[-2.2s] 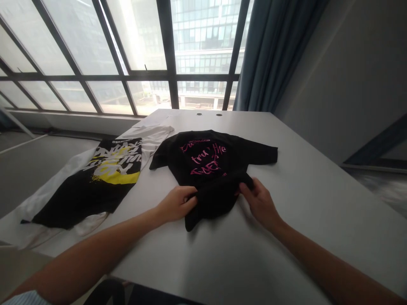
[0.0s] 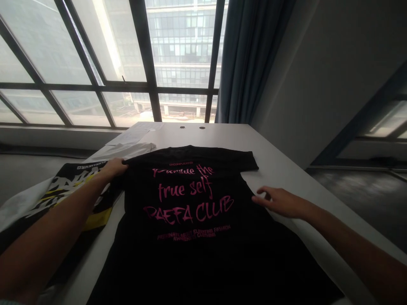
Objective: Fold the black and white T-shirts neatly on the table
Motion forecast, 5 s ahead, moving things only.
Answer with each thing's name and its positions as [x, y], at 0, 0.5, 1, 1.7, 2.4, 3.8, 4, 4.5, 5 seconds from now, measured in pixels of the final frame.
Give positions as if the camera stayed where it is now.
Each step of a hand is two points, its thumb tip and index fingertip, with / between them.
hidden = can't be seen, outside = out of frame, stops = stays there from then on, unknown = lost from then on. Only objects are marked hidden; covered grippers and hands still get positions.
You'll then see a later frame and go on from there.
black T-shirt with pink lettering: [206, 213] [212, 210] [220, 203] [222, 196] [217, 190] [212, 189] [212, 189] [212, 199] [208, 189]
right hand: [252, 197]/[255, 196] [288, 199]/[286, 194] [269, 195]/[275, 190] [277, 181]/[271, 176] [279, 203]/[286, 195] [280, 223]/[280, 224] [280, 213]/[276, 215] [296, 247]/[296, 245] [284, 206]/[284, 202]

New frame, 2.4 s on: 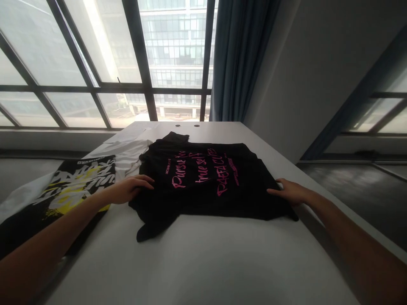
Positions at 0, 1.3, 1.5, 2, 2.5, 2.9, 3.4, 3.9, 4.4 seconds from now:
black T-shirt with pink lettering: [210, 178] [204, 175] [205, 175] [204, 183] [201, 177] stops
left hand: [142, 190]/[154, 189] [138, 217]/[148, 206] [133, 208]/[140, 207] [122, 223]/[123, 220] [140, 186]/[135, 190] [134, 185]/[129, 193] [135, 187]/[130, 191] [142, 189]/[145, 183] [141, 175]/[138, 171]
right hand: [265, 188]/[272, 182] [263, 201]/[264, 203] [263, 193]/[261, 196] [276, 219]/[276, 219] [269, 189]/[269, 187] [277, 194]/[275, 188] unknown

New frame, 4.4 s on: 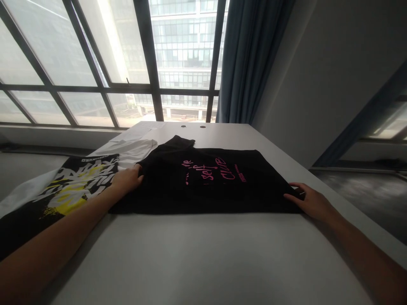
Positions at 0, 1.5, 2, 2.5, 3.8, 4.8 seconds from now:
black T-shirt with pink lettering: [209, 180] [211, 188] [212, 190] [212, 188] [210, 187] [210, 183]
left hand: [143, 175]/[141, 171] [117, 214]/[130, 194] [115, 223]/[129, 209] [115, 227]/[127, 211] [165, 200]/[165, 186] [153, 177]/[154, 170]

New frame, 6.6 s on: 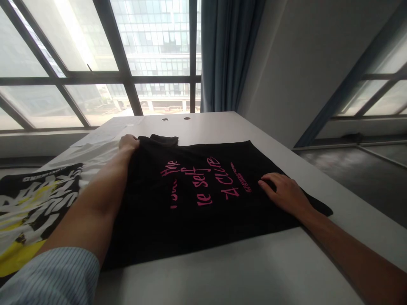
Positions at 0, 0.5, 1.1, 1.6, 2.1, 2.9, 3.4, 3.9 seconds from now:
left hand: [141, 141]/[136, 141] [156, 194]/[158, 177] [125, 210]/[128, 191] [128, 214]/[132, 192] [148, 152]/[144, 154] [140, 134]/[139, 126] [142, 166]/[139, 162] unknown
right hand: [259, 181]/[259, 181] [254, 183]/[250, 178] [259, 195]/[251, 178] [264, 189]/[258, 176] [266, 181]/[259, 178] [264, 183]/[258, 179] stops

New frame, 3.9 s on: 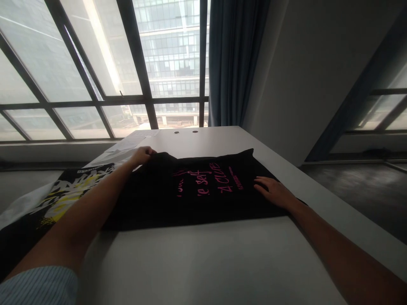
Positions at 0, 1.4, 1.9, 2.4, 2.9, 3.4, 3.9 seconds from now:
right hand: [254, 185]/[252, 181] [255, 186]/[253, 182] [254, 178]/[254, 172] [254, 164]/[253, 163] [266, 162]/[268, 164] [251, 159]/[259, 164] [257, 159]/[258, 159]

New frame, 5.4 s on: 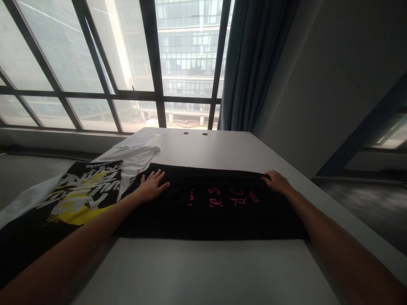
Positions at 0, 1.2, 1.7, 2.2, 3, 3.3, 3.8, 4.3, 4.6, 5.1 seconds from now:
black T-shirt with pink lettering: [212, 200] [228, 186] [208, 182] [207, 183] [204, 193] [205, 195] [206, 198] [195, 227] [192, 207] [193, 202]
right hand: [262, 177]/[262, 176] [297, 199]/[301, 203] [258, 198]/[263, 205] [246, 179]/[241, 184] [246, 181]/[243, 187] [249, 187]/[248, 193] [245, 216]/[245, 193] [246, 275]/[230, 242] [235, 219]/[236, 210] [205, 161]/[208, 158]

